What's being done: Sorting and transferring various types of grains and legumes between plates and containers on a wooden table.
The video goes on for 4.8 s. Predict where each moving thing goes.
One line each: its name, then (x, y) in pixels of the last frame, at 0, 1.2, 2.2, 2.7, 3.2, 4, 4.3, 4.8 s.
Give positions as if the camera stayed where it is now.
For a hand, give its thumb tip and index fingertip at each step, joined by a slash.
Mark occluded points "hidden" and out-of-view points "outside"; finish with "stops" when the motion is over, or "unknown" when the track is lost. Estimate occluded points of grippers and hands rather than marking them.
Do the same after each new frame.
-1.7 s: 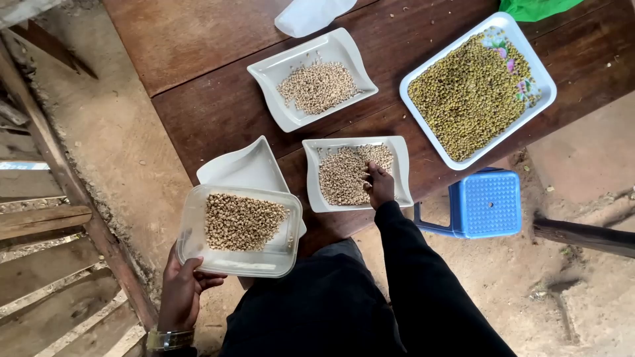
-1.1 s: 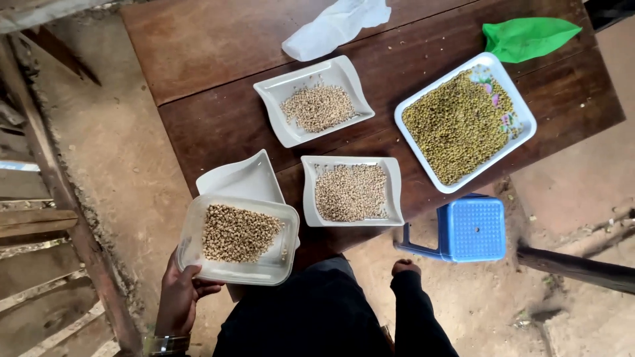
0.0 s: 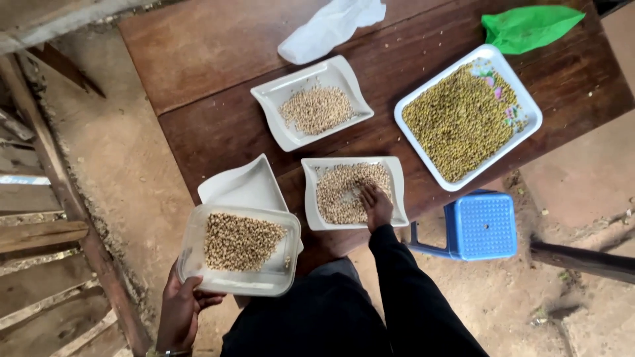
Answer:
right hand: (377, 188)/(372, 183) (362, 189)/(357, 186) (359, 188)/(358, 185) (367, 191)/(371, 188) (445, 173)/(439, 172) (362, 182)/(360, 182) (365, 186)/(359, 180) (361, 183)/(363, 182)

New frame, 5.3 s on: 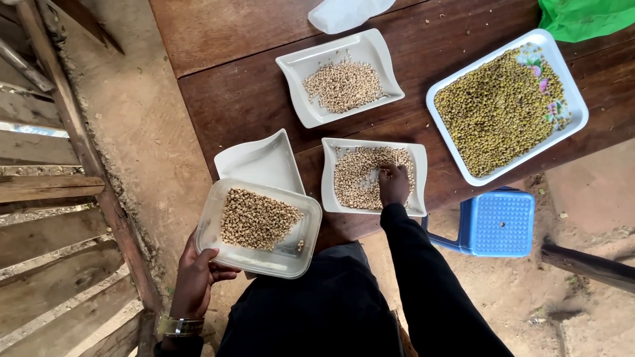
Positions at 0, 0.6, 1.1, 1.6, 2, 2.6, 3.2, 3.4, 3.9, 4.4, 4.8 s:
clear plastic container of beans: (258, 228) (258, 229) (237, 227) (232, 227) (237, 233) (240, 228) stops
left hand: (216, 248)/(207, 223) (215, 250)/(205, 224) (196, 253)/(187, 227) (193, 253)/(184, 231) (196, 260)/(186, 234) (200, 254)/(188, 229) stops
right hand: (382, 171)/(380, 168) (379, 170)/(377, 171) (424, 257)/(426, 255) (482, 146)/(491, 141) (377, 172)/(375, 164) (408, 171)/(404, 167) (370, 175)/(363, 183) (352, 182)/(347, 197) (387, 167)/(374, 172) (388, 173)/(376, 189) (359, 180)/(356, 183)

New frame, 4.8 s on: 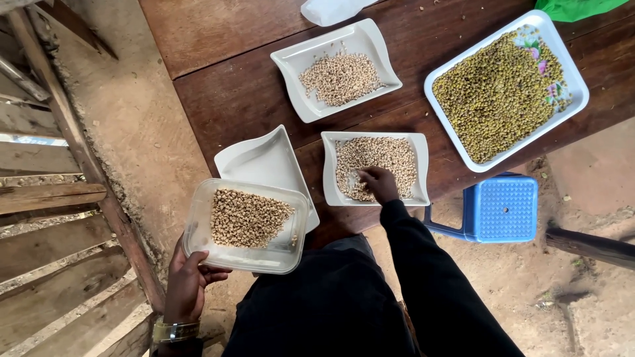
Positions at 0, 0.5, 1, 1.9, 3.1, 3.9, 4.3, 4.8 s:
right hand: (360, 172)/(357, 176) (339, 172)/(338, 171) (345, 169)/(349, 163) (493, 98)/(497, 87) (400, 159)/(387, 168) (372, 179)/(375, 181) (364, 184)/(361, 182) (363, 186)/(360, 183)

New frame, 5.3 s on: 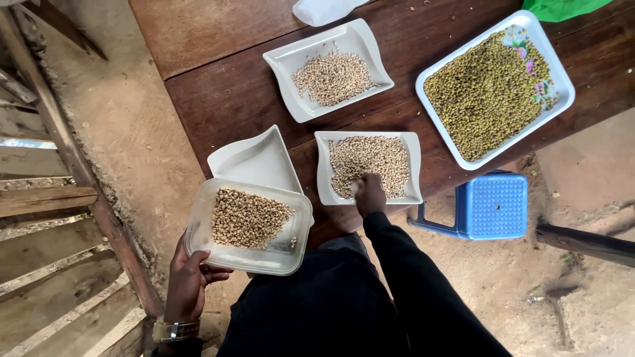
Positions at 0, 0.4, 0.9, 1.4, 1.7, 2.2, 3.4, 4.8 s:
right hand: (364, 182)/(363, 183) (427, 148)/(428, 150) (443, 140)/(439, 138) (374, 193)/(373, 192) (383, 187)/(381, 185) (380, 186)/(379, 183) (372, 189)/(374, 188) (423, 206)/(425, 205)

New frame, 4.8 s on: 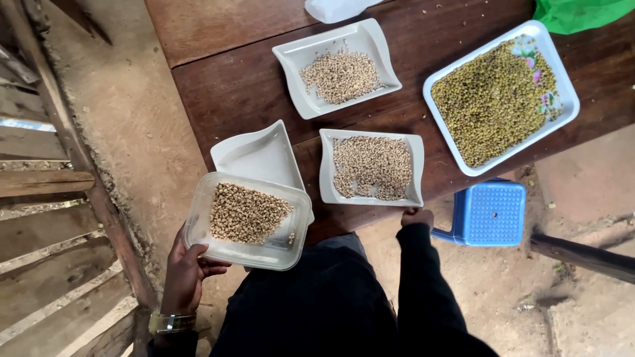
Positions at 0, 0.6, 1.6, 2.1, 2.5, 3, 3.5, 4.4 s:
left hand: (205, 244)/(195, 219) (208, 245)/(199, 218) (207, 244)/(194, 218) (207, 244)/(194, 218) (207, 244)/(194, 218) (206, 245)/(195, 218) (203, 240)/(192, 215) (215, 233)/(207, 206)
right hand: (421, 211)/(423, 209) (472, 140)/(470, 135) (382, 190)/(380, 187) (373, 189)/(372, 186) (372, 188)/(373, 187) (388, 191)/(389, 191) (505, 102)/(522, 84) (504, 108)/(504, 91)

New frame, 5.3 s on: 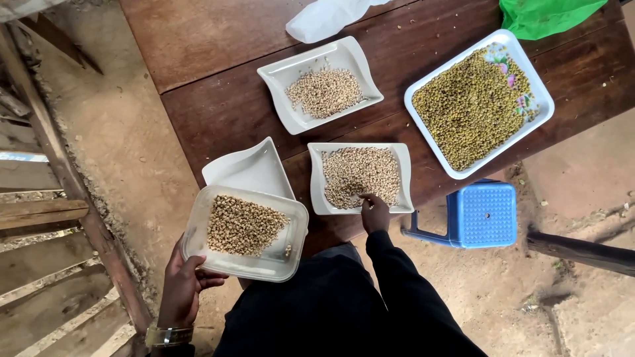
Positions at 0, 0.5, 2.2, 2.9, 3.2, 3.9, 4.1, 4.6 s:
clear plastic container of beans: (244, 233) (247, 233) (263, 228) (244, 221) (230, 222) (241, 226) stops
left hand: (203, 255)/(195, 230) (204, 255)/(194, 229) (221, 249)/(208, 224) (202, 248)/(191, 219) (189, 250)/(176, 224) (197, 248)/(187, 225) stops
right hand: (366, 203)/(360, 197) (356, 197)/(354, 196) (401, 154)/(394, 152) (404, 199)/(419, 190) (410, 201)/(415, 193) (386, 189)/(387, 182) (383, 188)/(382, 184) (383, 187)/(385, 187)

